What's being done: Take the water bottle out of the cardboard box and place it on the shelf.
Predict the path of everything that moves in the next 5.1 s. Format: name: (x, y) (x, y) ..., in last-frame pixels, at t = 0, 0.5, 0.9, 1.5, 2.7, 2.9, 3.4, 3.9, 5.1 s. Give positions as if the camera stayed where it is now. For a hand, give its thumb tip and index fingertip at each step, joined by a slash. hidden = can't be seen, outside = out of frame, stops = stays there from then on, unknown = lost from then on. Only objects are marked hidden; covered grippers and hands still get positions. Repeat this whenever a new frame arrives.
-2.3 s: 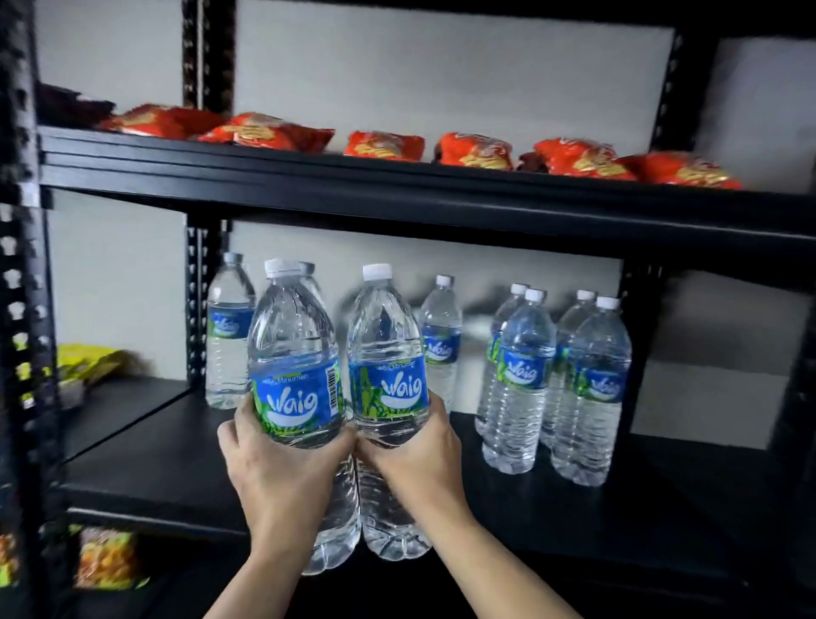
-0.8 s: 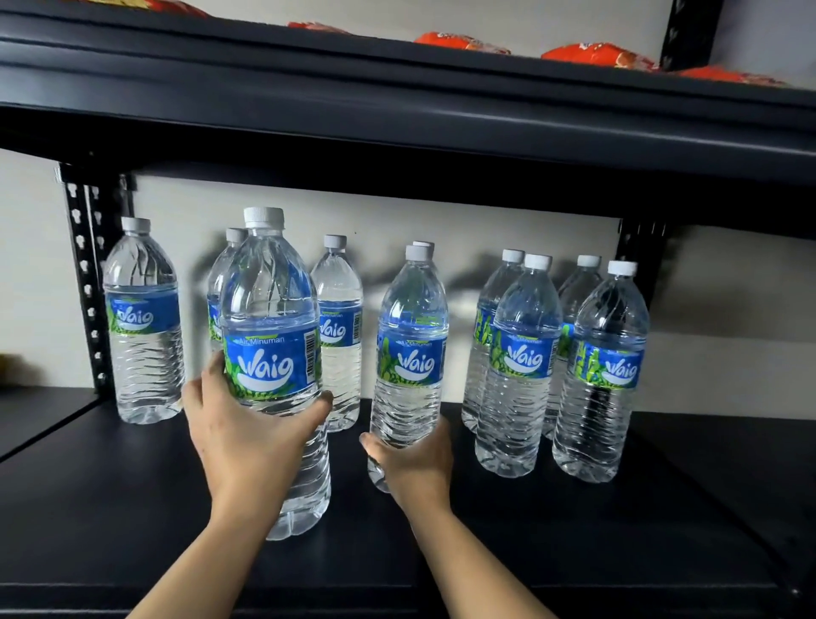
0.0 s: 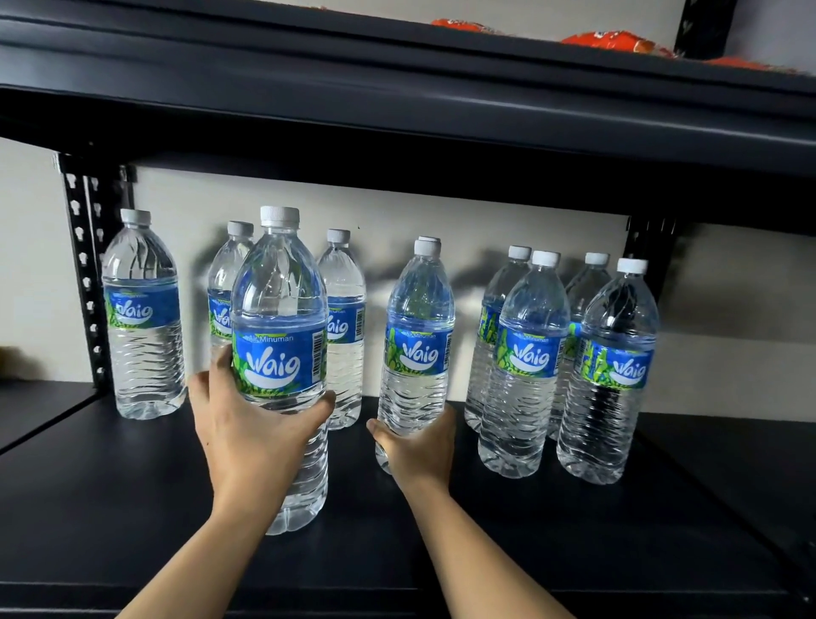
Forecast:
clear water bottle with blue label: (282, 373) (282, 375) (303, 381) (320, 364) (326, 357) stops
left hand: (332, 395)/(240, 341) (331, 401)/(240, 344) (348, 403)/(268, 344) (354, 392)/(293, 336) (345, 450)/(302, 403) (346, 447)/(302, 398) (352, 441)/(304, 406) (353, 442)/(305, 409) outside
right hand: (371, 424)/(427, 397) (377, 440)/(426, 408) (395, 471)/(446, 440) (394, 475)/(445, 440) (390, 471)/(441, 433) (390, 471)/(442, 432) (389, 470)/(439, 430) (389, 470)/(438, 432) outside

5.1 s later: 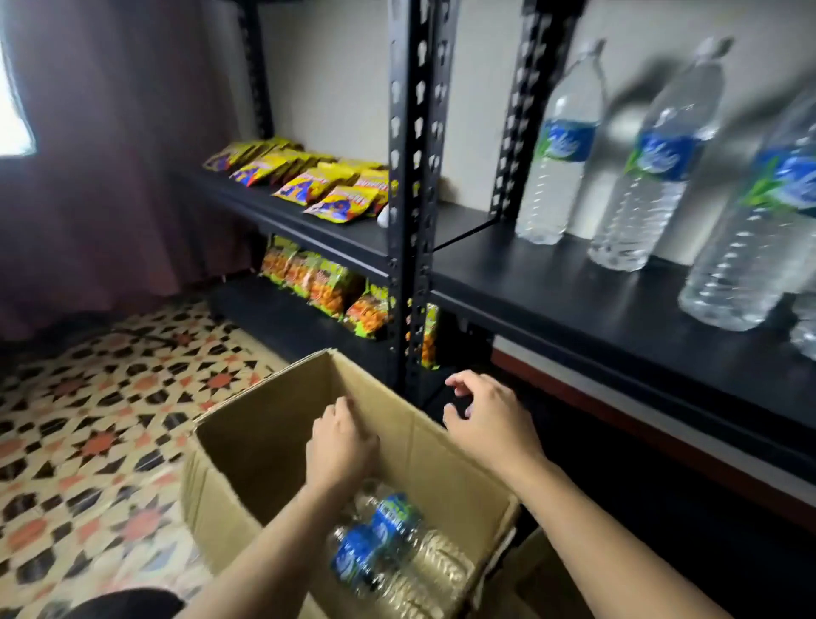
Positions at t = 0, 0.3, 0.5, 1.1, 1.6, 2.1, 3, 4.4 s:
clear water bottle with blue label: (376, 574) (376, 574) (365, 566) (339, 584) (349, 583) (342, 538) (435, 267) (534, 144)
clear water bottle with blue label: (414, 534) (414, 534) (401, 527) (400, 540) (393, 544) (386, 495) (547, 269) (623, 191)
left hand: (368, 435)/(349, 414) (374, 514)/(326, 538) (389, 552)/(353, 597) (366, 586)/(331, 609) (377, 548)/(340, 597) (360, 505)/(323, 553) (507, 259)/(422, 254) (583, 153)/(521, 132)
right hand: (439, 411)/(437, 388) (394, 483)/(403, 449) (391, 521)/(400, 498) (389, 549)/(406, 524) (377, 566)/(408, 526) (374, 516)/(397, 482) (500, 284)/(551, 251) (566, 257)/(628, 245)

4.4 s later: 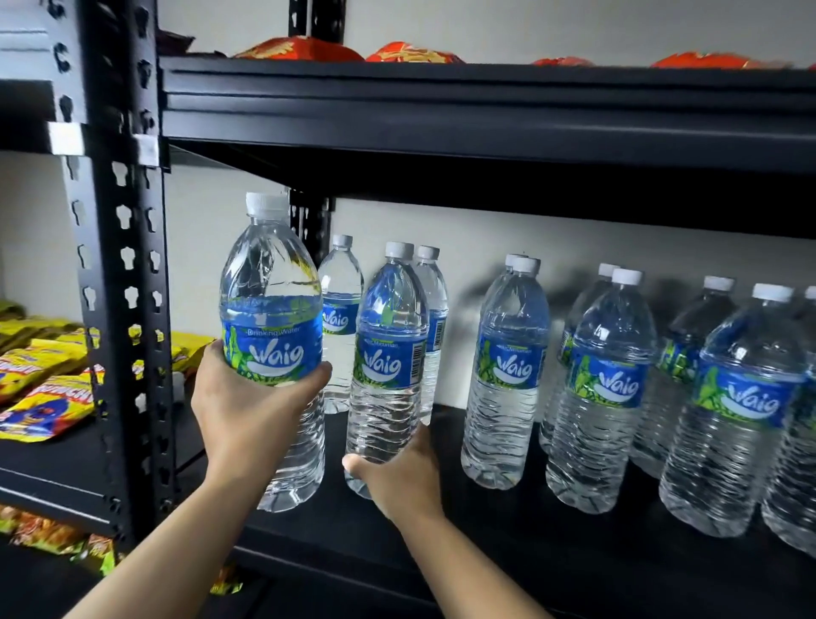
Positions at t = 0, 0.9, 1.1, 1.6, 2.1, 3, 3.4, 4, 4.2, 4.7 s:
clear water bottle with blue label: (275, 357) (285, 357) (287, 359) (294, 342) (308, 348) (315, 338) (316, 337) (316, 335) (317, 334) (318, 341)
clear water bottle with blue label: (388, 373) (399, 355) stops
left hand: (328, 363)/(260, 344) (333, 368)/(272, 346) (334, 369)/(274, 347) (332, 354)/(285, 333) (340, 393)/(279, 350) (334, 415)/(287, 398) (335, 420)/(291, 394) (333, 427)/(289, 399) (334, 427)/(290, 400) (309, 398)/(259, 398)
right hand: (347, 452)/(407, 418) (358, 424)/(413, 418) (351, 435)/(401, 426) (374, 459)/(426, 431) (374, 464)/(425, 432) (375, 459)/(426, 430) (375, 459)/(424, 431) (375, 458)/(424, 430) (375, 459)/(424, 431) (381, 462)/(421, 456)

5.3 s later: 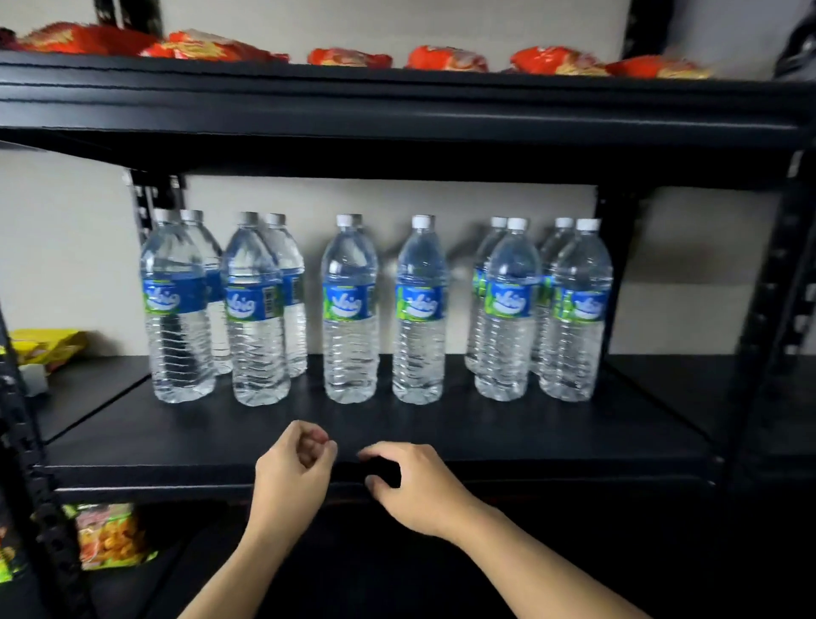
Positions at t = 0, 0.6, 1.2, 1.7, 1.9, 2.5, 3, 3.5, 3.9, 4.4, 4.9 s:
clear water bottle with blue label: hidden outside outside outside outside outside outside outside (792, 461) (609, 338) (594, 281)
clear water bottle with blue label: hidden outside outside outside outside outside outside outside outside (639, 354) (624, 301)
left hand: (332, 443)/(327, 445) outside/(629, 594) outside outside outside outside outside outside/(790, 591) (762, 505)/(670, 438) (600, 362)/(517, 324) (585, 316)/(522, 291)
right hand: (365, 475)/(353, 450) outside/(741, 604) outside outside outside outside outside outside (727, 487)/(806, 443) (573, 366)/(627, 338) (584, 314)/(630, 295)

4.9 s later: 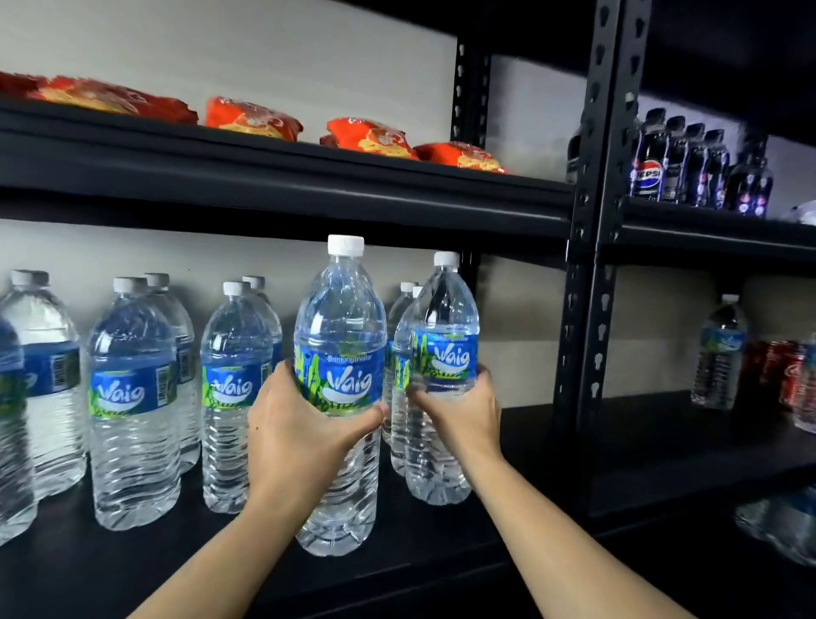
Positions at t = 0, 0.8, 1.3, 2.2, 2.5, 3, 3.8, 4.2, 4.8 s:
clear water bottle with blue label: (339, 396) (342, 402) (352, 411) (367, 396) (361, 412) (361, 407) (359, 403) stops
clear water bottle with blue label: (442, 379) (444, 405) stops
left hand: (390, 406)/(324, 378) (392, 412)/(330, 384) (403, 421)/(340, 392) (415, 405)/(356, 381) (410, 421)/(349, 393) (402, 502)/(351, 468) (396, 497)/(351, 470) (400, 495)/(337, 463) (440, 536)/(416, 511)
right hand: (410, 392)/(455, 367) (412, 432)/(452, 406) (401, 428)/(454, 401) (433, 522)/(460, 471) (432, 527)/(457, 468) (432, 526)/(454, 469) (431, 523)/(453, 470) (428, 522)/(457, 468) (509, 572)/(508, 524)

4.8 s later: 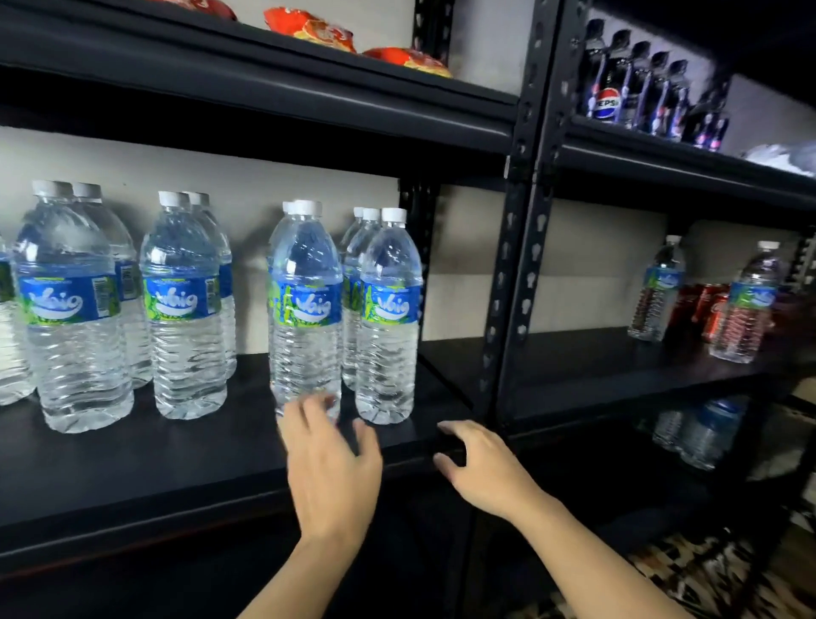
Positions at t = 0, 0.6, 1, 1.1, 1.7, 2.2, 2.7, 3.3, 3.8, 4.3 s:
clear water bottle with blue label: hidden hidden outside outside outside outside outside outside (587, 604) (33, 430)
clear water bottle with blue label: hidden outside outside outside outside outside outside outside outside (306, 423)
left hand: (375, 425)/(353, 404) outside outside unknown
right hand: (439, 458)/(443, 423) outside outside outside outside outside outside outside outside (236, 433)/(360, 385)

